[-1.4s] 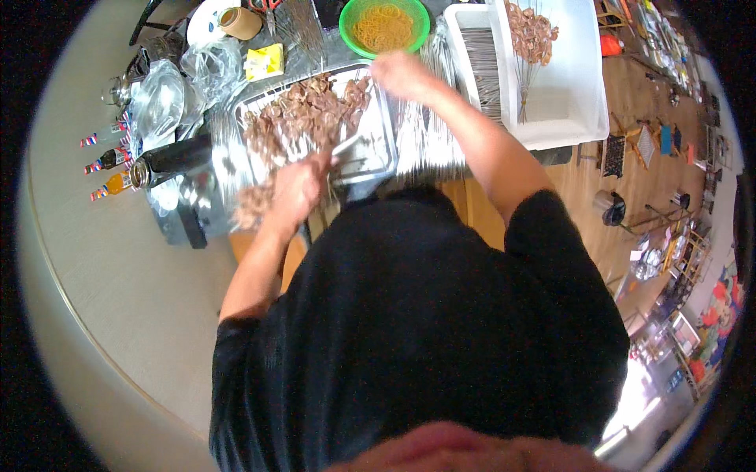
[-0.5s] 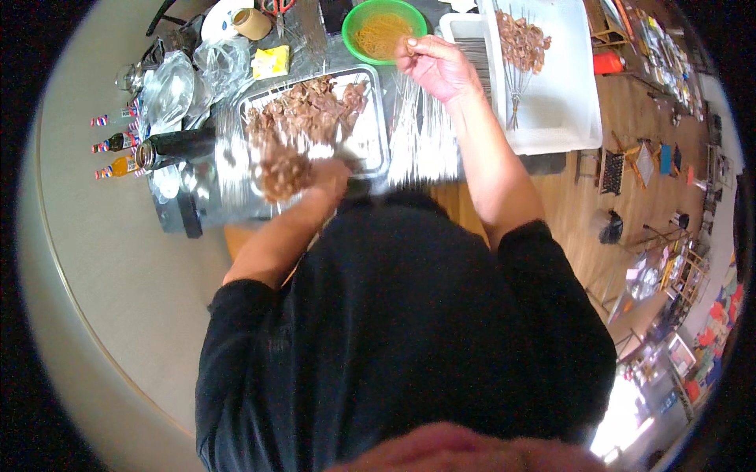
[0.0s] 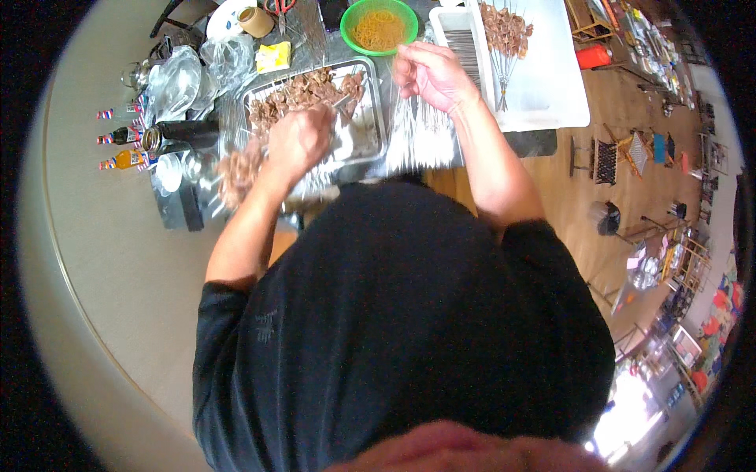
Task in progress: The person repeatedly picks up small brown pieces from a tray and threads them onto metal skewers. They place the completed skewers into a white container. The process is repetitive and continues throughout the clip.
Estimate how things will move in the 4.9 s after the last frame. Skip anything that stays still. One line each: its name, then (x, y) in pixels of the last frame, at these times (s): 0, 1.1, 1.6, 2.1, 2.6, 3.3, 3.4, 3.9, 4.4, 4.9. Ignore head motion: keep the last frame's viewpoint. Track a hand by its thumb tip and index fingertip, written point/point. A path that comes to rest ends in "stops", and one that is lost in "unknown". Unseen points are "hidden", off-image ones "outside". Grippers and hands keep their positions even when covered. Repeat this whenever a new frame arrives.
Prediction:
bundle of meat skewers: (246, 169) (256, 159) (254, 164) (251, 172) (461, 42) (515, 44) (505, 35) stops
yellow rubber band: (400, 59) (327, 128) (364, 136) (353, 115) hidden hidden hidden hidden hidden hidden
left hand: (332, 117)/(322, 123) (320, 132)/(320, 133) (335, 131)/(331, 134) (334, 144)/(332, 145) (453, 161)/(462, 146) (484, 65)/(456, 43) (482, 65)/(456, 45) (421, 88)/(404, 74) (278, 176)/(272, 178) (313, 147)/(302, 161)
right hand: (404, 50)/(400, 58) (339, 135)/(344, 141) (363, 134)/(367, 139) (356, 119)/(363, 124) (473, 92)/(449, 94) (514, 68)/(514, 69) (509, 66)/(508, 65) (503, 75)/(511, 70) (388, 118)/(392, 113) (356, 135)/(361, 135)

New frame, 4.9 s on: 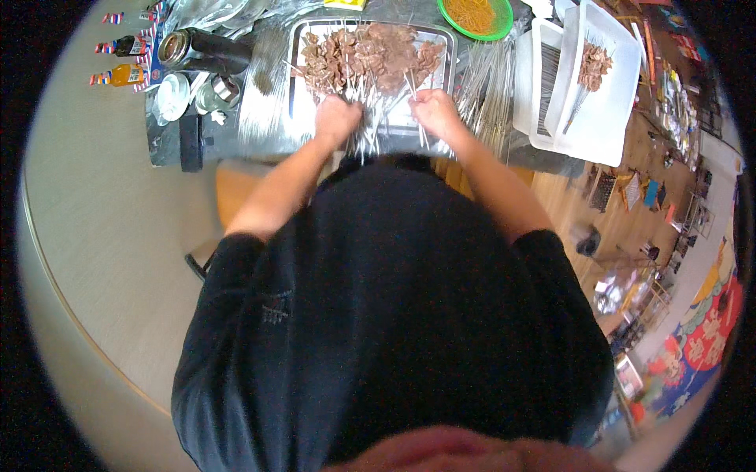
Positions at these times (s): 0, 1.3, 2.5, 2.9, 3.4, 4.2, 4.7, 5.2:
bundle of meat skewers: (345, 65) (329, 65) (356, 63) (340, 60) (406, 46) outside outside outside
left hand: (360, 104)/(340, 115) (339, 100)/(348, 114) (367, 101)/(376, 107) (337, 104)/(354, 120) (397, 101)/(402, 112) (424, 50)/(432, 60) (467, 46)/(479, 47) (447, 59)/(458, 66)
right hand: (409, 104)/(411, 106) (398, 92)/(393, 104) (368, 131)/(380, 131) (384, 129)/(394, 135) (384, 89)/(385, 93) (443, 47)/(416, 48) (504, 32)/(475, 41) (484, 28)/(471, 34)

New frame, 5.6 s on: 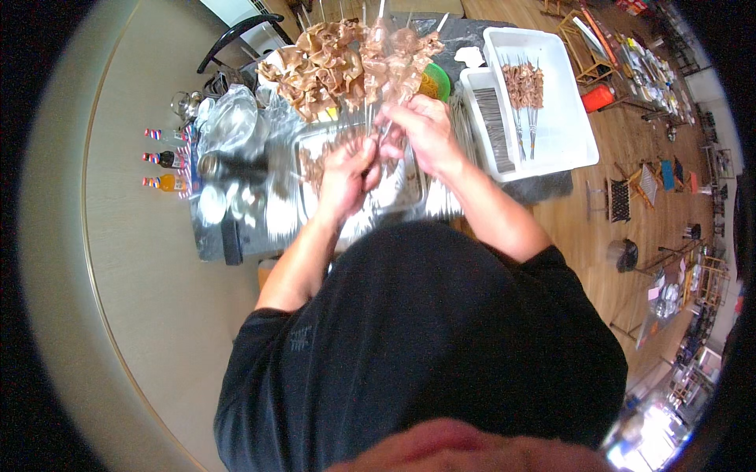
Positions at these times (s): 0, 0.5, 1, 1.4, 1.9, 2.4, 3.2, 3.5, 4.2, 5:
bundle of meat skewers: (350, 73) (343, 76) (362, 82) (365, 84) (367, 89) (373, 96) (327, 110) (337, 137) (294, 230) (289, 246)
left hand: (371, 140)/(387, 141) (363, 142)/(383, 149) (369, 150)/(382, 167) (362, 147)/(381, 166) (360, 150)/(380, 168) (362, 152)/(386, 169) (350, 160)/(358, 158) (375, 174)/(373, 182) (349, 210)/(348, 211) (347, 225)/(342, 229)
right hand: (385, 110)/(383, 113) (367, 121)/(366, 119) (361, 125)/(365, 127) (369, 127)/(372, 140) (368, 131)/(366, 126) (365, 131)/(358, 139) (358, 165)/(355, 175) (386, 177)/(387, 186) (415, 100)/(414, 101) (412, 95)/(414, 93)

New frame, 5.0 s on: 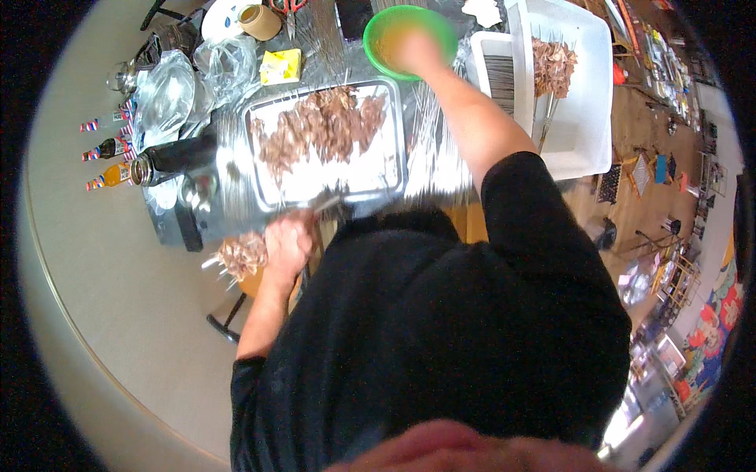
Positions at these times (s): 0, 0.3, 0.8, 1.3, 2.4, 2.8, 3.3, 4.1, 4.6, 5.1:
bundle of meat skewers: (248, 253) (251, 261) (258, 245) (284, 231) (252, 220) (252, 217) (497, 109) (542, 66) (556, 62) (571, 73)
yellow rubber band: hidden (417, 36) (418, 43) (366, 162) (371, 182) (375, 162) hidden hidden hidden hidden
left hand: (311, 220)/(306, 224) (312, 221)/(311, 222) (320, 186)/(316, 194) (355, 156)/(351, 182) (343, 183)/(341, 176) (341, 190)/(335, 186) (485, 225)/(497, 211) (516, 117)/(488, 71) (398, 168)/(382, 159) (332, 179)/(309, 194)
right hand: (396, 46)/(399, 42) (409, 31)/(408, 34) (430, 32)/(403, 29) (378, 179)/(365, 169) (375, 177)/(375, 179) (368, 160)/(369, 166) (507, 148)/(489, 148) (544, 107)/(545, 89) (552, 99)/(558, 87) (376, 164)/(391, 157)

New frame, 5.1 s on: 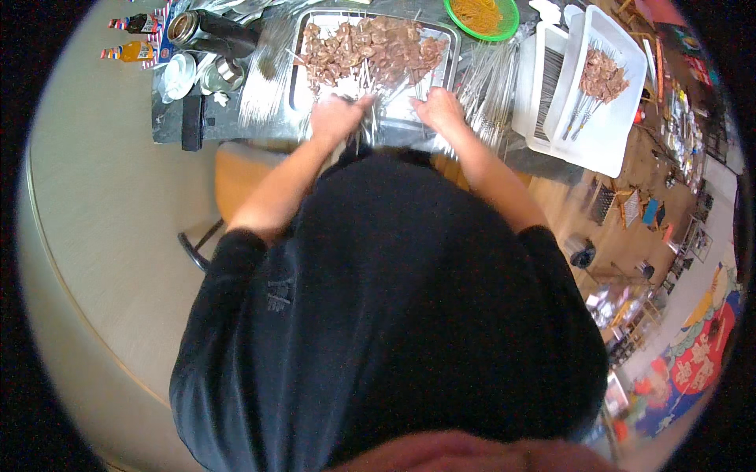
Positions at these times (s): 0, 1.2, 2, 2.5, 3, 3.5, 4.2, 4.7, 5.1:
bundle of meat skewers: (360, 57) (363, 57) (370, 55) (356, 52) outside outside outside outside outside
left hand: (370, 101)/(336, 112) (363, 85)/(372, 101) (384, 89)/(392, 99) (351, 90)/(360, 112) (383, 45)/(397, 44) (467, 38)/(475, 37) (417, 43)/(425, 59) (415, 38)/(433, 53) (421, 49)/(439, 64)
right hand: (414, 103)/(429, 102) (383, 107)/(381, 108) (375, 108)/(377, 112) (397, 103)/(401, 108) (411, 63)/(386, 76) (468, 40)/(462, 37) (441, 33)/(441, 26) (450, 27)/(444, 22) (445, 32)/(440, 32)

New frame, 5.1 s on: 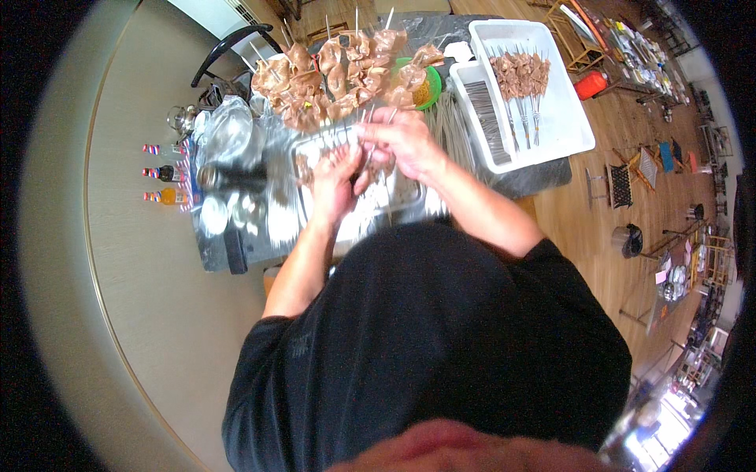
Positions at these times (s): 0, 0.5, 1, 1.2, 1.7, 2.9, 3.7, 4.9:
bundle of meat skewers: (340, 85) (344, 86) (355, 88) (358, 87) (366, 88) (336, 110) (295, 239) (267, 240)
left hand: (355, 146)/(372, 150) (357, 147)/(372, 157) (366, 154)/(373, 163) (367, 151)/(378, 165) (366, 145)/(383, 159) (371, 155)/(382, 147) (350, 211)/(348, 207) (332, 206)/(325, 206)
right hand: (361, 128)/(361, 129) (359, 134)/(363, 135) (358, 128)/(361, 131) (361, 127)/(363, 132) (358, 128)/(361, 133) (379, 164)/(373, 175) (406, 96)/(407, 100) (426, 98)/(413, 88)

